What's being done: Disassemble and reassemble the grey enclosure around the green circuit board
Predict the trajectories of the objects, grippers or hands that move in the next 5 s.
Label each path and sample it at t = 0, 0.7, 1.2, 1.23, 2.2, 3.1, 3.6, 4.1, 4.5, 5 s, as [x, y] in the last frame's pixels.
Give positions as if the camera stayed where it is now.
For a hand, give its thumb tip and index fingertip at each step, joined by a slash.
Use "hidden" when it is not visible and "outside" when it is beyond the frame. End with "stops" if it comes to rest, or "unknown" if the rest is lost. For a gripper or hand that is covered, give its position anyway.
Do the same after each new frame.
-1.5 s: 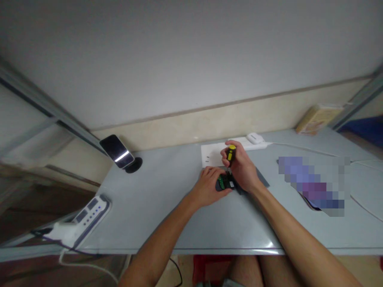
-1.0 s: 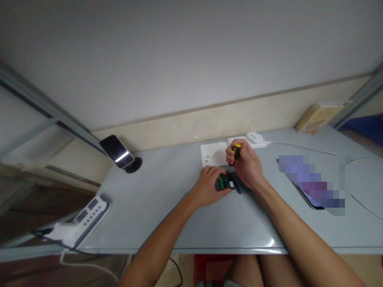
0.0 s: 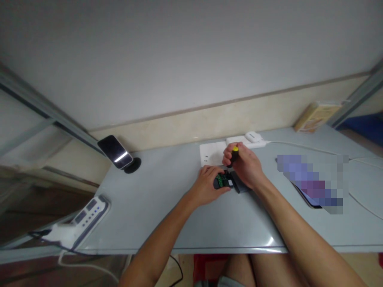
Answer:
right hand: [239, 141]/[230, 150] [243, 140]/[233, 142] [242, 141]/[232, 144] [241, 141]/[231, 145] [240, 141]/[231, 146] [239, 142]/[230, 147] [241, 142]/[231, 147] [239, 144]/[230, 147] [235, 145]/[229, 149] [241, 141]/[240, 146]

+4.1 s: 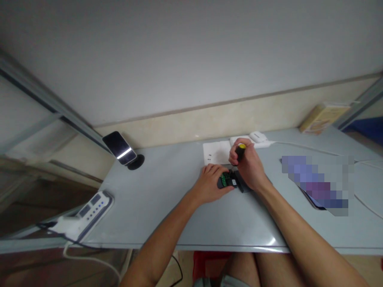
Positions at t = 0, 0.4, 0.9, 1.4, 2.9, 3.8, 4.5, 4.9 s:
left hand: [233, 188]/[230, 173] [233, 188]/[230, 174] [232, 188]/[228, 177] [233, 188]/[227, 181] [233, 187]/[227, 181] [233, 187]/[227, 181] [232, 188]/[228, 176] [232, 187]/[229, 173]
right hand: [246, 142]/[237, 146] [242, 144]/[236, 148] [249, 139]/[246, 145] [251, 142]/[240, 148] [242, 142]/[240, 148] [244, 148]/[238, 150] [243, 145]/[231, 151] [242, 144]/[236, 148]

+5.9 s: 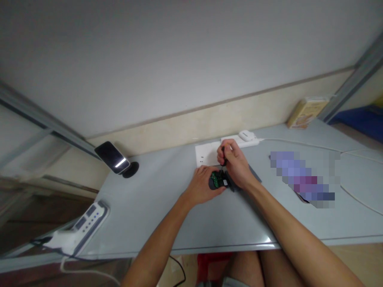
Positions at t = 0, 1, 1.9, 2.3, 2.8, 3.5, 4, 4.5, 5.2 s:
black and yellow screwdriver: [224, 157] [228, 154] [242, 146] [241, 145] [217, 156] [216, 156] [202, 155] [201, 157] [204, 156]
left hand: [223, 188]/[220, 172] [223, 188]/[219, 172] [210, 168]/[211, 168] [218, 155]/[218, 155] [200, 169]/[202, 174] [200, 172]/[204, 174] stops
right hand: [226, 144]/[221, 147] [230, 143]/[224, 148] [249, 135]/[248, 136] [253, 131]/[247, 135] [225, 146]/[222, 146] [221, 148]/[219, 147] [202, 144]/[196, 145] [203, 148]/[200, 151] [207, 143]/[203, 149]

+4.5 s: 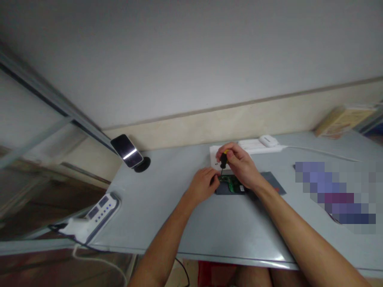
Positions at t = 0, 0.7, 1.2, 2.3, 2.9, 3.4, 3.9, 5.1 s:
black and yellow screwdriver: [224, 160] [227, 159] [230, 157] [234, 155] [234, 154] [232, 157] [233, 159] [225, 160]
right hand: [227, 151]/[222, 153] [232, 146]/[226, 151] [235, 143]/[233, 147] [244, 138]/[235, 143] [241, 139]/[233, 145] [238, 145]/[229, 150] [239, 145]/[238, 152] [230, 149]/[225, 151]

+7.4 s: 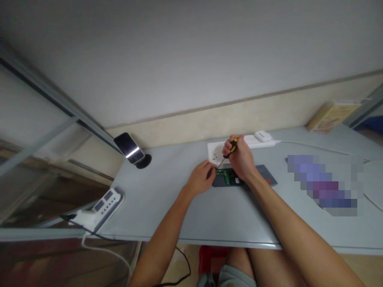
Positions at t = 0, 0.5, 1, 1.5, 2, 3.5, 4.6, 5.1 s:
black and yellow screwdriver: [231, 149] [230, 150] [231, 150] [229, 151] [231, 150] [298, 141] [244, 176] [261, 204]
green circuit board: [229, 175] [229, 175] [229, 175] [229, 175] [229, 175] [229, 175] [231, 175] [239, 202]
left hand: [214, 170]/[218, 170] [215, 171]/[219, 169] [215, 169]/[219, 169] [214, 168]/[219, 169] [214, 171]/[218, 169] [220, 157]/[220, 158] [215, 186]/[211, 165] [214, 186]/[212, 169]
right hand: [244, 131]/[231, 140] [240, 132]/[229, 142] [240, 131]/[231, 142] [238, 131]/[230, 142] [243, 128]/[232, 141] [304, 121]/[300, 130] [241, 188]/[230, 172] [251, 205]/[244, 190]

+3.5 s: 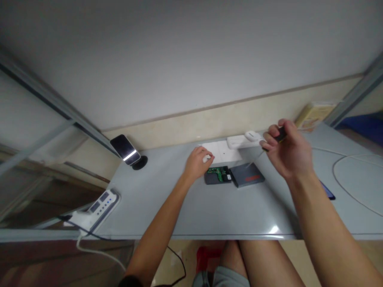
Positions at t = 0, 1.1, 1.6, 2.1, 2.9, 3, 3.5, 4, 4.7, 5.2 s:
black and yellow screwdriver: [277, 139] [234, 174] [250, 200] [244, 190] [246, 191] [245, 190] [245, 191] [247, 191] [241, 206] [243, 202]
green circuit board: [221, 174] [223, 173] [231, 199] [229, 199] [229, 199] [229, 199] [229, 199] [229, 199] [229, 201] [229, 190]
plain grey enclosure base: [214, 178] [213, 176] [215, 176] [215, 176] [214, 174] [214, 174] [214, 174] [214, 174] [215, 175] [216, 186]
left hand: [213, 157]/[213, 158] [209, 185]/[205, 165] [207, 185]/[206, 169] [207, 183]/[205, 168] [206, 182]/[204, 167] [206, 182]/[203, 167] [206, 183]/[204, 169] [206, 182]/[204, 169] [204, 180]/[204, 168] [203, 181]/[208, 175]
right hand: [280, 121]/[278, 129] [231, 185]/[222, 170] [241, 200]/[235, 187] [248, 187]/[235, 176] [249, 189]/[238, 176] [249, 189]/[237, 176] [248, 189]/[237, 176] [249, 189]/[238, 178] [232, 214]/[226, 196] [231, 205]/[229, 190]

